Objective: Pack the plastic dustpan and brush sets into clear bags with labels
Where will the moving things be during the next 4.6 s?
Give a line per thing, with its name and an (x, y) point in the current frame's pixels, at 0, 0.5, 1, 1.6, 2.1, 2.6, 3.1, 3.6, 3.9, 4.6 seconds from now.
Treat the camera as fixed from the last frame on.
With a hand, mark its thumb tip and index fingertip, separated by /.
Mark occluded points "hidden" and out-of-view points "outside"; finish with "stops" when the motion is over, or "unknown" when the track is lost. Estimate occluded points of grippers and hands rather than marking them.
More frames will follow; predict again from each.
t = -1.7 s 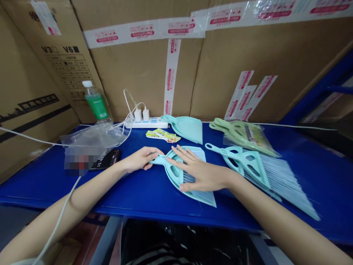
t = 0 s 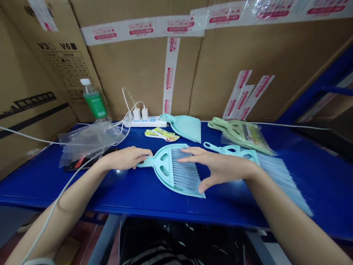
colorful yellow-green paper label: (166, 134) (166, 134) (166, 134) (166, 134) (165, 134) (178, 138) (188, 155) (184, 170) (184, 171) (189, 173)
right hand: (197, 197)/(176, 162) (183, 179)/(186, 179) (192, 174)/(199, 179) (195, 167)/(201, 172) (175, 139)/(174, 141) (178, 138)/(180, 143) (189, 167)/(204, 173) (186, 188)/(175, 154) (182, 190)/(176, 154) (185, 189)/(179, 151)

